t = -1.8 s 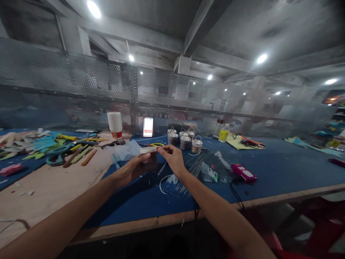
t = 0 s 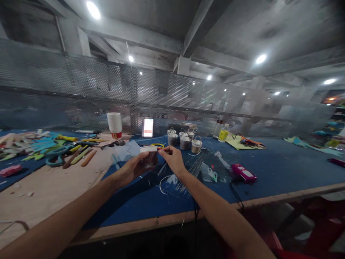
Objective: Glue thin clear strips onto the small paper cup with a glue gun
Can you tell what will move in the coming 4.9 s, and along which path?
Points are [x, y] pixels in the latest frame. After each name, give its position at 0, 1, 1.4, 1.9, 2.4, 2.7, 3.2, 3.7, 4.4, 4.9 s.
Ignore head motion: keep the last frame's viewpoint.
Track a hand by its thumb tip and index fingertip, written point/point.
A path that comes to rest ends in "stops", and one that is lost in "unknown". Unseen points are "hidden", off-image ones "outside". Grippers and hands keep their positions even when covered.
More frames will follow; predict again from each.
small brown paper cup with white rim: [149, 157] [149, 156] [149, 156] [152, 155] [151, 156] [150, 156] [150, 156] [149, 155] [150, 155] [144, 151]
right hand: [159, 150]/[161, 153] [159, 151]/[160, 154] [159, 150]/[160, 153] [159, 149]/[160, 152] [156, 151]/[158, 154] [157, 151]/[158, 154] [158, 150]/[160, 154] [158, 149]/[159, 152] [155, 154]/[156, 155] [166, 151]/[166, 152]

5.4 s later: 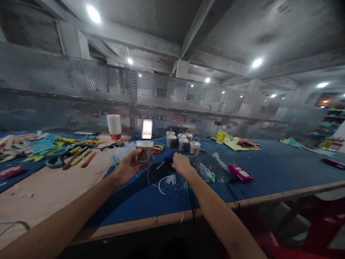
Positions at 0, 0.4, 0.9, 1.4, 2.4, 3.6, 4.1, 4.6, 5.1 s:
blue hot glue gun: [170, 158] [175, 143] [166, 152] stops
right hand: [173, 163]/[175, 157] [170, 147]/[172, 147] [159, 158]/[159, 153] [158, 160]/[157, 154] [158, 159]/[160, 157] [159, 159]/[161, 157] [159, 158]/[161, 158] [160, 158]/[161, 153] [160, 158]/[162, 156]

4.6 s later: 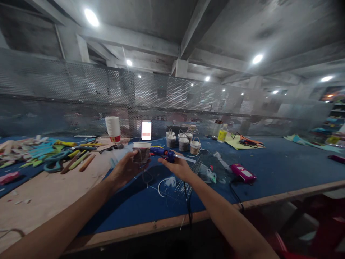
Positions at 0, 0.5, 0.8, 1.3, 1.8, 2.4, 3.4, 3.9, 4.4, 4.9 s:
blue hot glue gun: [164, 155] [165, 154] [165, 154] [163, 155] [161, 157] [160, 158] [164, 154] [172, 146] [171, 159] [170, 161]
left hand: [140, 152]/[147, 150] [140, 152]/[147, 150] [139, 152]/[147, 151] [141, 152]/[147, 150] [146, 155]/[148, 155] [149, 155]/[145, 155] [153, 161]/[145, 156] [151, 157]/[141, 155] [148, 154]/[137, 152] [146, 155]/[144, 156]
right hand: [158, 160]/[159, 155] [159, 160]/[161, 158] [159, 159]/[162, 159] [158, 161]/[160, 160] [156, 162]/[157, 160] [155, 164]/[157, 160] [157, 159]/[158, 156] [168, 149]/[170, 151] [173, 165]/[176, 159] [173, 166]/[175, 160]

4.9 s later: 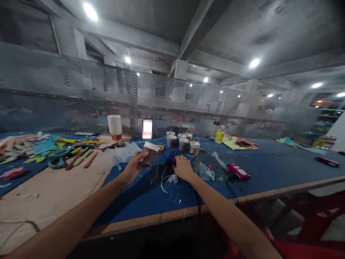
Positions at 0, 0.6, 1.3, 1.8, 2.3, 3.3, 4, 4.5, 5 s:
left hand: [150, 153]/[147, 154] [152, 155]/[154, 151] [151, 152]/[157, 151] [149, 151]/[157, 151] [155, 157]/[156, 153] [154, 157]/[156, 153] stops
right hand: [174, 164]/[176, 159] [151, 159]/[155, 152] [152, 161]/[156, 153] [153, 160]/[157, 153] [153, 159]/[157, 153] [158, 156]/[160, 156] [160, 157]/[160, 155] [162, 154]/[163, 153] [162, 152]/[163, 154]

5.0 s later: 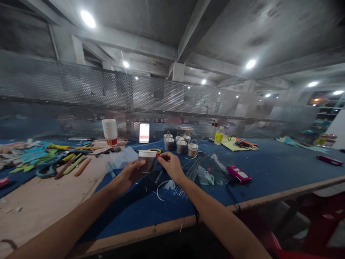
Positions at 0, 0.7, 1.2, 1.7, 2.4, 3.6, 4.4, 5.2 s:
left hand: [147, 160]/[153, 157] [147, 160]/[153, 158] [146, 159]/[152, 158] [145, 159]/[152, 156] [145, 159]/[152, 156] [154, 164]/[155, 158] [152, 163]/[154, 157] [149, 161]/[150, 157]
right hand: [157, 157]/[158, 158] [157, 158]/[157, 159] [157, 158]/[157, 159] [157, 157]/[156, 159] [157, 158]/[157, 159] [154, 160]/[156, 161] [155, 159]/[156, 160] [164, 158]/[164, 157]

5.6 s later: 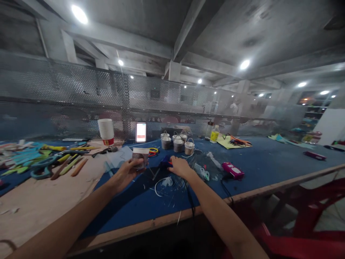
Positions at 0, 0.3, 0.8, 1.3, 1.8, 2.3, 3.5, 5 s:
blue hot glue gun: [166, 164] [167, 163] [173, 143] [172, 146] [159, 152] [157, 153] [156, 158] [157, 158]
right hand: [168, 169]/[171, 162] [168, 167]/[170, 162] [176, 151]/[178, 143] [167, 150]/[169, 149] [154, 158]/[151, 157] [151, 159]/[148, 159] [152, 164]/[153, 161] [152, 165]/[155, 162]

